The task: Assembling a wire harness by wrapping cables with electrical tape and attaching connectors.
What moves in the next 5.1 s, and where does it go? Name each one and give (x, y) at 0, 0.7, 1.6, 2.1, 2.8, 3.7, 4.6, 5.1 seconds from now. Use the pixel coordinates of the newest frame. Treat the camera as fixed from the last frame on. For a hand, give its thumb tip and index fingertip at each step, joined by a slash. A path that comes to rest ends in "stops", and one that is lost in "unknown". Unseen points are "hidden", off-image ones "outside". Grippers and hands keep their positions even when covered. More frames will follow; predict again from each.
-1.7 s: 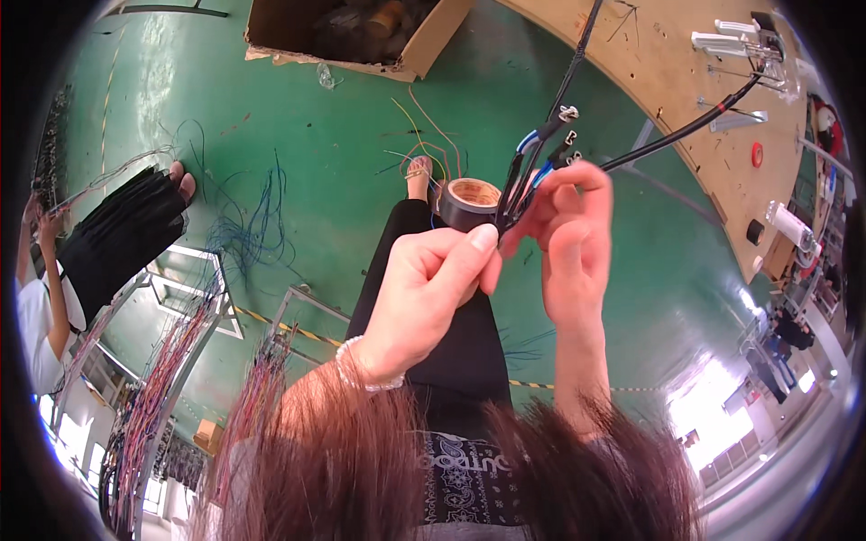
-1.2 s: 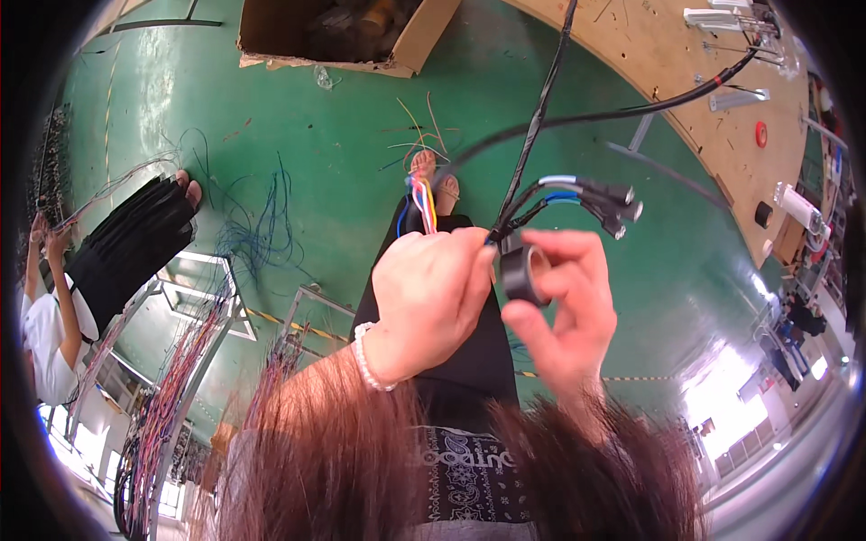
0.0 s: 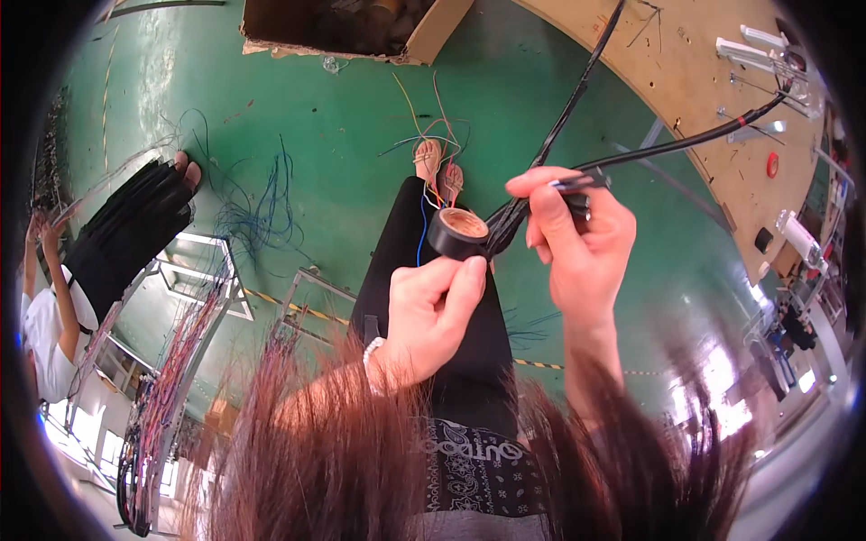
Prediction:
black electrical tape roll: (459, 233) (509, 245) (483, 259) (500, 239) (479, 287) (482, 242) (514, 269) (469, 244)
black wire harness with dark connectors: (498, 235) (493, 262) (451, 259) (517, 266) (516, 273) (497, 280) (504, 283) (493, 292)
left hand: (484, 268)/(472, 302) (489, 280)/(476, 303) (483, 295)/(482, 301) (500, 285)/(484, 301) (520, 305)/(504, 296) (469, 286)/(508, 299) (488, 304)/(477, 333) (492, 321)/(490, 326)
right hand: (540, 188)/(526, 180) (520, 261)/(508, 238) (490, 292)/(497, 247) (544, 260)/(509, 218) (502, 341)/(528, 310) (577, 195)/(563, 178) (540, 292)/(506, 250) (492, 243)/(489, 221)

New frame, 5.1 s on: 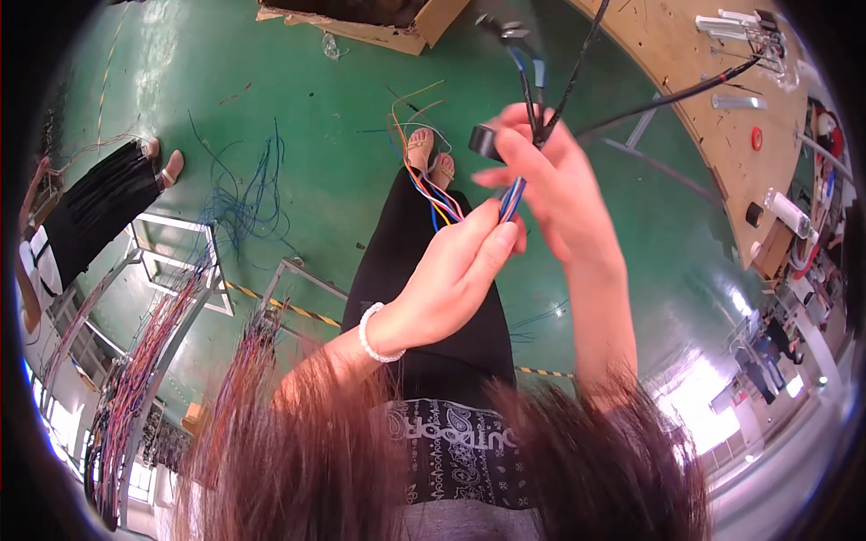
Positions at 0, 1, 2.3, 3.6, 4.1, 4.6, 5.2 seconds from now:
black electrical tape roll: (489, 142) (525, 229) (500, 172) (497, 208) (540, 266) (460, 187) (446, 193)
black wire harness with dark connectors: (511, 200) (534, 182) (518, 212) (539, 198) (526, 232) (486, 218) (466, 226)
left hand: (512, 230)/(507, 244) (507, 242)/(497, 235) (514, 248)/(525, 260) (503, 261)/(494, 248) (485, 253)/(495, 228) (470, 231)/(461, 213) (456, 238)/(416, 188)
right hand: (515, 132)/(507, 127) (529, 235)/(525, 208) (559, 177)/(499, 147) (510, 219)/(533, 182) (546, 265)/(552, 273) (492, 224)/(497, 170) (486, 256)/(490, 228)

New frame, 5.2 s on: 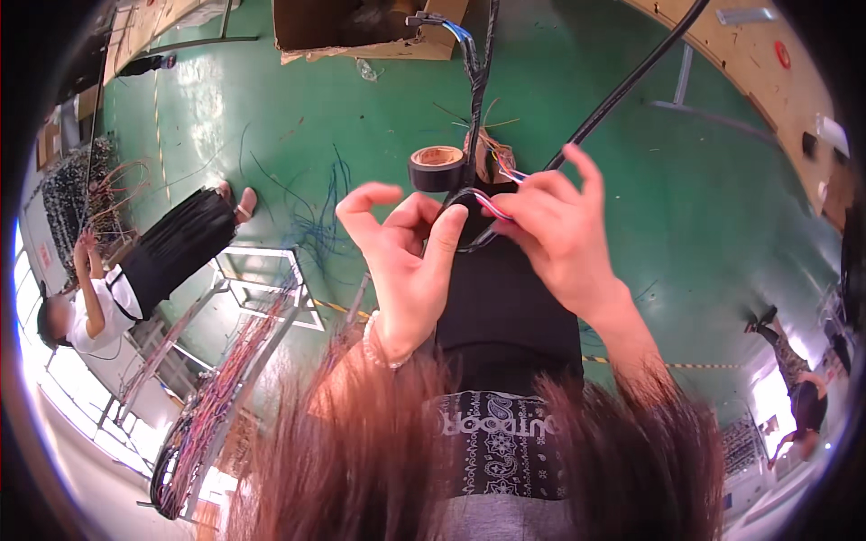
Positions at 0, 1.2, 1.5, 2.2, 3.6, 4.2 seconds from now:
black electrical tape roll: (437, 168) (414, 173) (425, 178) (492, 159) (445, 234) (496, 170)
black wire harness with dark connectors: (470, 196) (447, 189) (453, 195) (466, 206) (462, 204) (467, 212)
left hand: (456, 208)/(409, 169) (432, 199)/(446, 235) (428, 178)/(440, 249) (463, 208)/(449, 260) (467, 211)/(409, 269) (456, 213)/(435, 276)
right hand: (504, 225)/(499, 194) (456, 163)/(472, 174) (456, 197)/(443, 156) (509, 164)/(514, 180) (454, 264)/(460, 250) (510, 179)/(524, 185)

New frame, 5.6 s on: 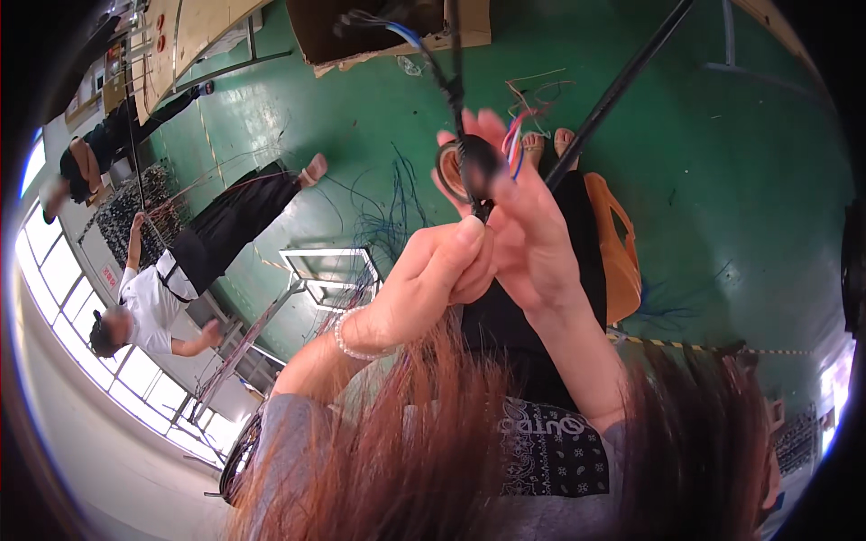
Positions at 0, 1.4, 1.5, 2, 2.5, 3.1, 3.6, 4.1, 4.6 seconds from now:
black wire harness with dark connectors: (482, 212) (532, 139) (513, 144) (372, 17) (722, 15) outside outside outside outside
left hand: (477, 215)/(467, 279) (512, 176)/(474, 195) (516, 183)/(487, 188) (357, 26)/(400, 53) (424, 168)/(457, 169) outside/(332, 532) outside outside outside

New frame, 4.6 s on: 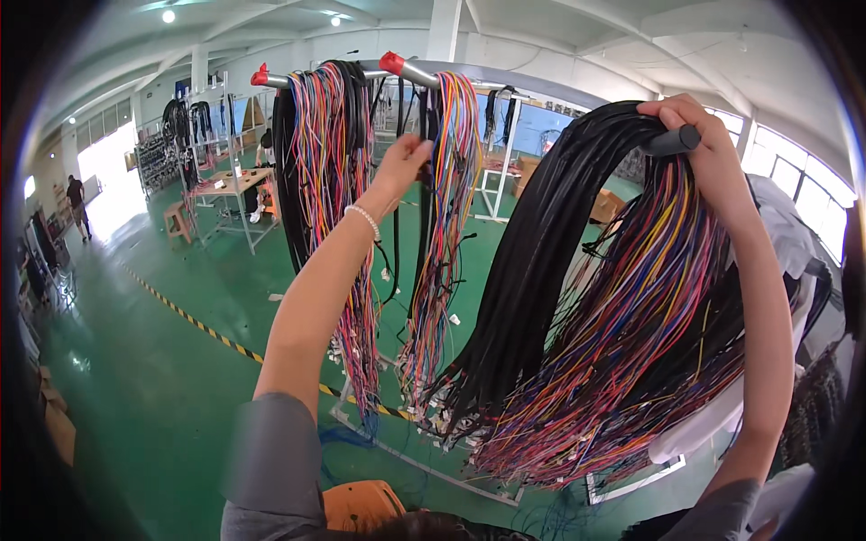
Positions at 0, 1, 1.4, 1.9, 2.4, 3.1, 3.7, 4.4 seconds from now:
black wire harness with white connectors: (425, 169) outside outside hidden hidden hidden hidden hidden
left hand: (421, 139)/(418, 137) outside outside unknown

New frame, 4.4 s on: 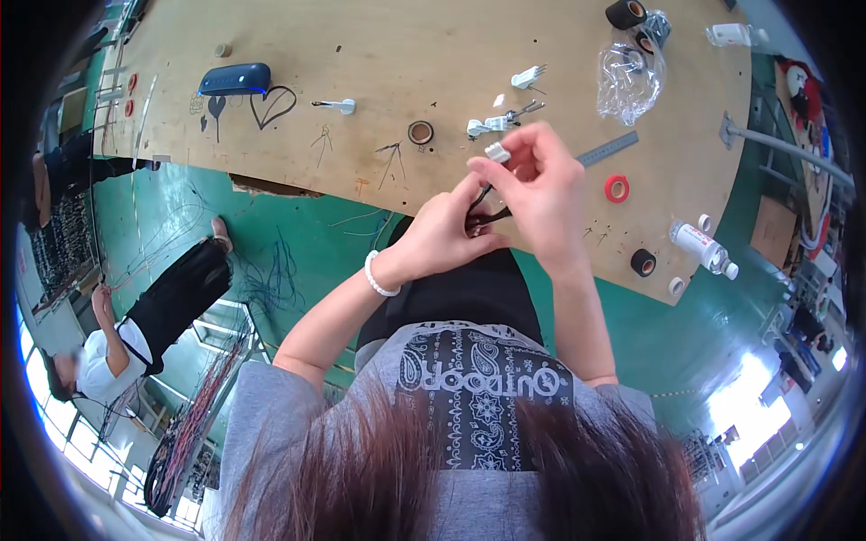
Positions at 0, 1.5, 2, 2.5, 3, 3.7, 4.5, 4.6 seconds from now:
black wire harness with white connectors: (480, 216) (483, 207) (492, 191) (494, 188) (483, 205) (480, 211) (505, 154) (506, 158)
left hand: (501, 236)/(498, 186) (419, 144)/(420, 142) (543, 60)/(537, 65) (539, 63)/(531, 66) (441, 94)/(431, 93) (487, 178)/(499, 178) (512, 137)/(506, 141) (512, 143)/(507, 148)
right hand: (485, 162)/(508, 146) (539, 76)/(547, 64) (536, 73)/(544, 68) (543, 84)/(539, 85) (548, 105)/(549, 102) (515, 95)/(504, 90) (546, 115)/(554, 97) (550, 110)/(562, 89)

